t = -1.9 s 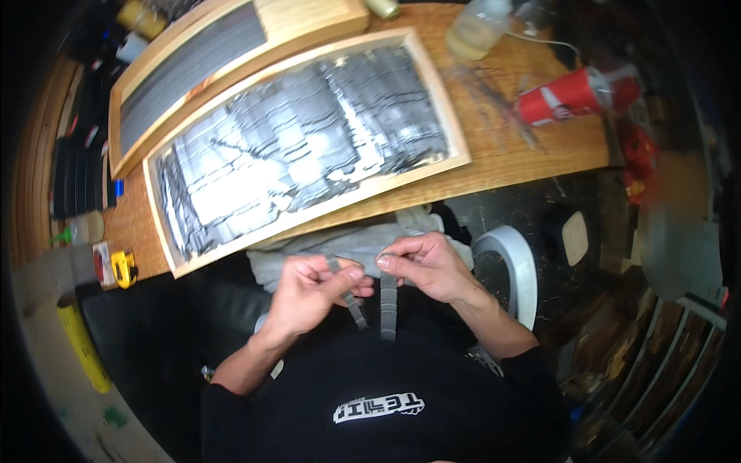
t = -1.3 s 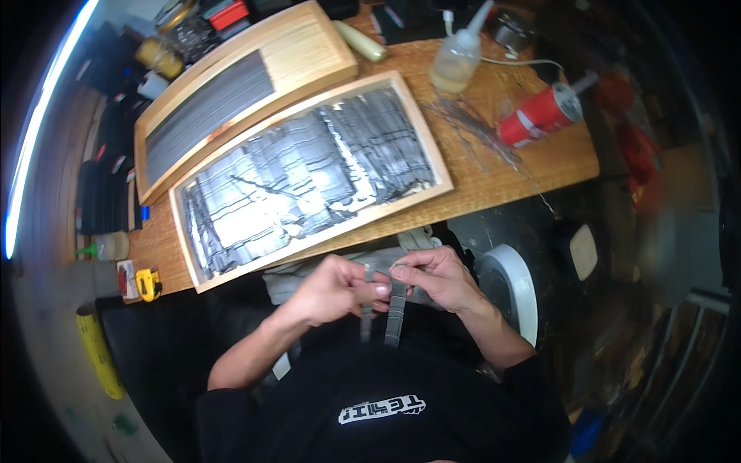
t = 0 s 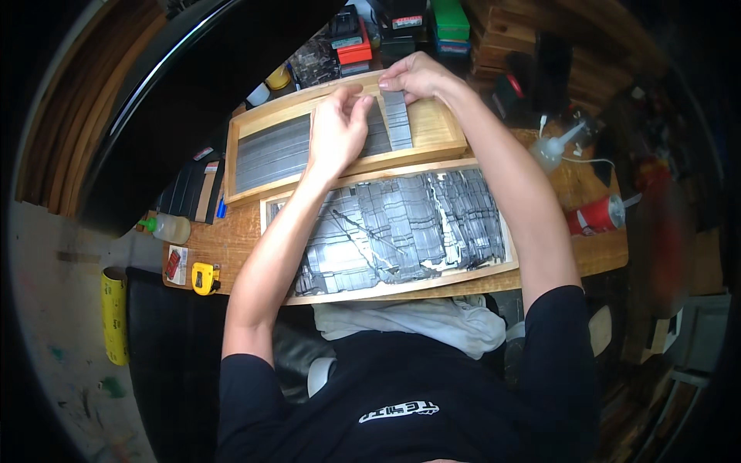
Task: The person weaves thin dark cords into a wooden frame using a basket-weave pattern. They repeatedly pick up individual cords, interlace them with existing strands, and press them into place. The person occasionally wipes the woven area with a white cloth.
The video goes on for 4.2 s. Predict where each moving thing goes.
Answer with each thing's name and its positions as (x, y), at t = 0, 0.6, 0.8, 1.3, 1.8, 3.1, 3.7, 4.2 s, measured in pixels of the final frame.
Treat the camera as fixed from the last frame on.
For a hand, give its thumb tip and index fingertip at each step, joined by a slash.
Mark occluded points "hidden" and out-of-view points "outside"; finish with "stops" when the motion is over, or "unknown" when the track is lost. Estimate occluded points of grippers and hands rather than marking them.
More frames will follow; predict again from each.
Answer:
wooden tray of loose grey strips: (391, 231) (391, 231) (391, 231) (391, 231) (391, 231) (379, 229) (386, 266) (382, 307)
left hand: (372, 99)/(355, 83) (356, 118)/(352, 104) (351, 115)/(348, 104) (289, 99)/(303, 92) (271, 219)/(272, 212) (276, 227)/(273, 222) (283, 303)/(280, 298) (238, 328)/(284, 317)
right hand: (379, 84)/(378, 82) (402, 112)/(406, 121) (395, 112)/(406, 124) (339, 127)/(336, 126) (492, 275)/(493, 271) (384, 317)/(378, 316) (391, 330)/(383, 310) (402, 369)/(391, 352)

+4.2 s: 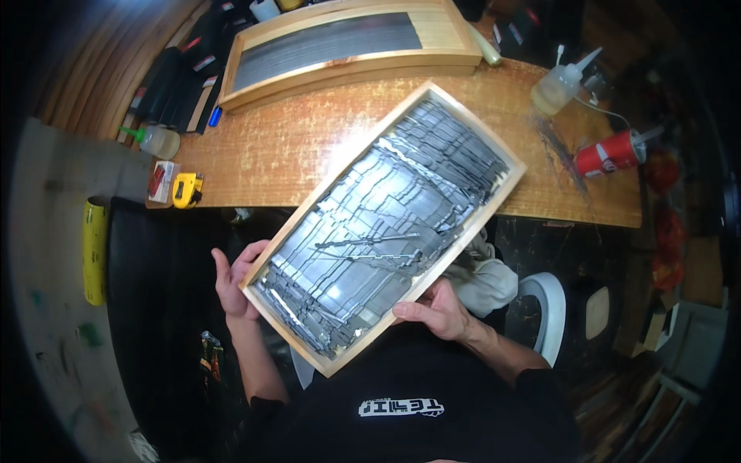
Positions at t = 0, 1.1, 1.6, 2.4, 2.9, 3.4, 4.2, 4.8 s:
wooden tray of loose grey strips: (382, 229) (381, 217) (391, 177) (376, 163) stops
thin dark grey strip: hidden hidden hidden hidden (470, 177) (448, 178) (405, 181) hidden
left hand: (215, 248)/(269, 238) (398, 318)/(410, 275) (455, 250)/(459, 242) (284, 224)/(297, 220) (361, 257)/(368, 258) (432, 183)/(433, 166) (416, 192)/(422, 193) (455, 198)/(457, 187)
right hand: (401, 305)/(389, 285) (549, 202)/(498, 207) (537, 214)/(535, 202) (508, 183)/(510, 173) (475, 153)/(481, 155) (475, 168)/(481, 169) (424, 256)/(424, 239) (522, 176)/(525, 162)

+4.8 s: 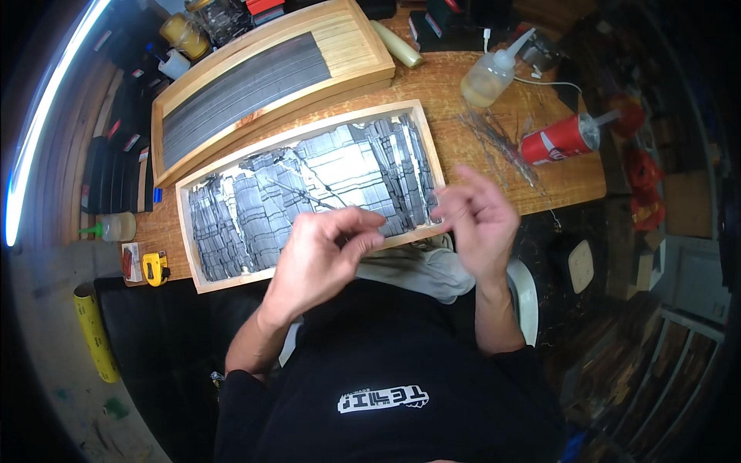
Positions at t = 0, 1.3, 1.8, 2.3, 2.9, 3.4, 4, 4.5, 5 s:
thin dark grey strip: hidden (393, 164) (393, 160) (395, 167) (383, 202) (371, 236) hidden hidden hidden
bundle of thin notched grey strips: hidden (427, 177) (427, 177) (427, 177) (436, 179) (470, 231) (400, 304) (352, 290) (341, 292)
left hand: (379, 234)/(380, 221) (373, 173)/(376, 171) (379, 166)/(381, 164) (380, 172)/(384, 166) (359, 196)/(365, 186) (356, 264)/(365, 264) (395, 313)/(406, 301) (343, 273)/(356, 265) (316, 275)/(329, 269)
right hand: (450, 191)/(453, 171) (462, 166)/(463, 159) (461, 167)/(462, 160) (464, 152)/(463, 143) (427, 138)/(422, 138) (486, 181)/(474, 179) (400, 273)/(397, 266) (379, 286)/(385, 274) (370, 309)/(365, 299)

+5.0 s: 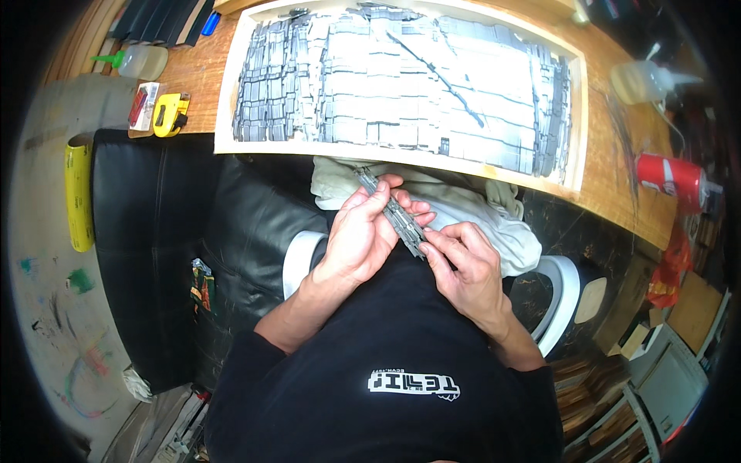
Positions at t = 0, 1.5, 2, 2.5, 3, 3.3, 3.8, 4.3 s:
bundle of thin notched grey strips: (395, 214) (385, 216) (384, 210) (383, 209) (385, 212) (384, 213) (389, 217) (379, 211)
right hand: (429, 248)/(431, 234) (418, 239)/(425, 233) (410, 256)/(411, 241) (417, 254)/(417, 242) (425, 250)/(422, 242) (427, 246)/(428, 241) (425, 236)/(426, 228) (438, 237)/(431, 221)

